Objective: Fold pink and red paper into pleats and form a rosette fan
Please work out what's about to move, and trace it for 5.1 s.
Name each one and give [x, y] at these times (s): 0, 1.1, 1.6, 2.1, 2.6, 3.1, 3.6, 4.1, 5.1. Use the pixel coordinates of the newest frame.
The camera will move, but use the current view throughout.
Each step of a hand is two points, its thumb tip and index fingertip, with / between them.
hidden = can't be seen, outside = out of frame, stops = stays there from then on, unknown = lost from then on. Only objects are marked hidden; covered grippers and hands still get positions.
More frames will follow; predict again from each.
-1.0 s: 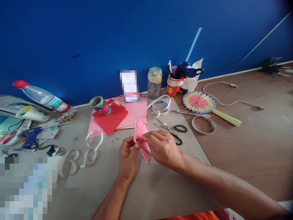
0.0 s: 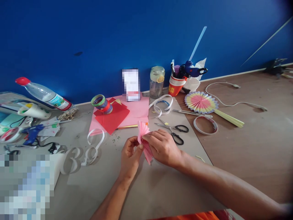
right hand: [148, 141]/[143, 140] [151, 137]/[152, 144] [149, 140]/[150, 145] [150, 141]/[148, 146] [150, 141]/[148, 146] [150, 142]/[146, 146] [150, 142]/[145, 146] [154, 137]/[147, 141] [151, 139]/[148, 144]

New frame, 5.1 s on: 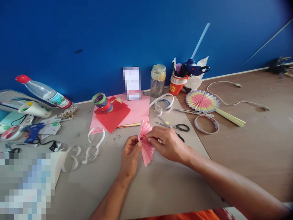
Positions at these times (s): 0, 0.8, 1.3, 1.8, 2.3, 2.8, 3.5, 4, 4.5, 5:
pink and red pleated paper fan: [146, 142] [146, 142] [146, 142] [146, 143] [145, 143] [140, 139] [143, 144] stops
left hand: [141, 141]/[141, 138] [142, 141]/[141, 139] [144, 143]/[142, 139] [142, 142]/[144, 140] [140, 142]/[143, 144] [138, 145]/[142, 146] [144, 148]/[143, 141] [141, 141]/[141, 141] stops
right hand: [152, 138]/[149, 143] [154, 139]/[155, 147] [151, 141]/[153, 146] [151, 140]/[153, 146] [150, 140]/[152, 146] [149, 140]/[150, 145] [148, 141]/[147, 144] [148, 143]/[146, 148] [148, 141]/[147, 145] [148, 143]/[151, 148]

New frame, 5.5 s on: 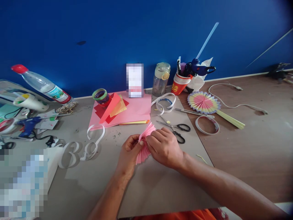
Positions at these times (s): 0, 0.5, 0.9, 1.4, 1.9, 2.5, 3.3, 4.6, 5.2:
pink and red pleated paper fan: [144, 144] [144, 147] [147, 147] [147, 146] [147, 144] [145, 144] [144, 138] [142, 137] [141, 136]
left hand: [144, 140]/[143, 137] [138, 138]/[144, 137] [144, 142]/[144, 141] [141, 144]/[146, 146] [141, 144]/[145, 147] [140, 144]/[146, 143] [141, 141]/[144, 141] [142, 143]/[147, 144] [138, 142]/[144, 140]
right hand: [149, 140]/[152, 146] [150, 139]/[152, 145] [149, 140]/[152, 145] [152, 140]/[149, 144] [149, 141]/[153, 144] [146, 140]/[151, 143] [147, 137]/[149, 140] stops

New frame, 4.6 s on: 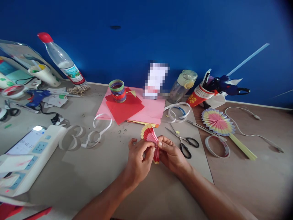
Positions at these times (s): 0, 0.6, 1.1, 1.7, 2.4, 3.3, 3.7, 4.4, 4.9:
pink and red pleated paper fan: [152, 141] [152, 140] [153, 146] [153, 145] [153, 147] [154, 143] [153, 142] [142, 135] [149, 138]
left hand: [151, 146]/[156, 149] [147, 145]/[155, 144] [148, 147]/[153, 146] [145, 144]/[149, 147] [148, 148]/[154, 146] [144, 144]/[149, 146] [159, 151]/[154, 144] [142, 137]/[142, 138] [143, 134]/[144, 134]
right hand: [158, 142]/[158, 145] [159, 142]/[158, 144] [157, 141]/[158, 145] [157, 143]/[157, 146] [157, 142]/[157, 146] [159, 139]/[159, 143] [157, 140]/[155, 145] [168, 133]/[165, 137] [175, 134]/[170, 135]

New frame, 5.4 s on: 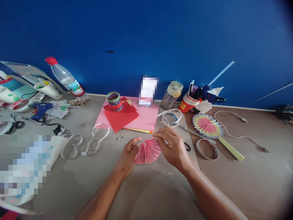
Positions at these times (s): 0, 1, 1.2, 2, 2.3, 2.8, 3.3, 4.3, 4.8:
left hand: [141, 143]/[141, 139] [140, 147]/[144, 144] [137, 145]/[138, 142] [139, 145]/[139, 152] [142, 150]/[142, 158] [143, 150]/[143, 154] [135, 144]/[137, 147] [140, 149]/[140, 149] [144, 151]/[144, 151]
right hand: [158, 136]/[152, 137] [156, 139]/[153, 143] [156, 141]/[153, 146] [154, 147]/[158, 153] [161, 144]/[157, 150] [149, 144]/[144, 140] [153, 142]/[153, 145] [149, 145]/[147, 148] [151, 146]/[148, 149]

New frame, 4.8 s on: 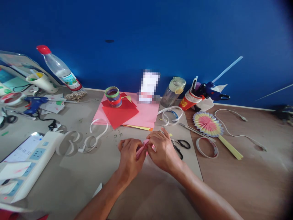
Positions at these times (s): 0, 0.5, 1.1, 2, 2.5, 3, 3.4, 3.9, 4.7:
pink and red pleated paper fan: [143, 149] [142, 163] [144, 171] [144, 169] [148, 171] [150, 172] [146, 166] [150, 155] [145, 147]
left hand: [143, 148]/[143, 149] [142, 146]/[143, 147] [149, 155]/[146, 156] [148, 153]/[148, 156] [147, 155]/[146, 158] [145, 155]/[144, 158] [146, 150]/[146, 154] [148, 152]/[148, 149] [144, 144]/[143, 143]
right hand: [151, 143]/[148, 147] [153, 151]/[151, 156] [154, 158]/[150, 161] [154, 156]/[153, 161] [155, 156]/[153, 160] [155, 156]/[155, 162] [155, 156]/[142, 144] [154, 152]/[147, 140] [150, 144]/[149, 149]

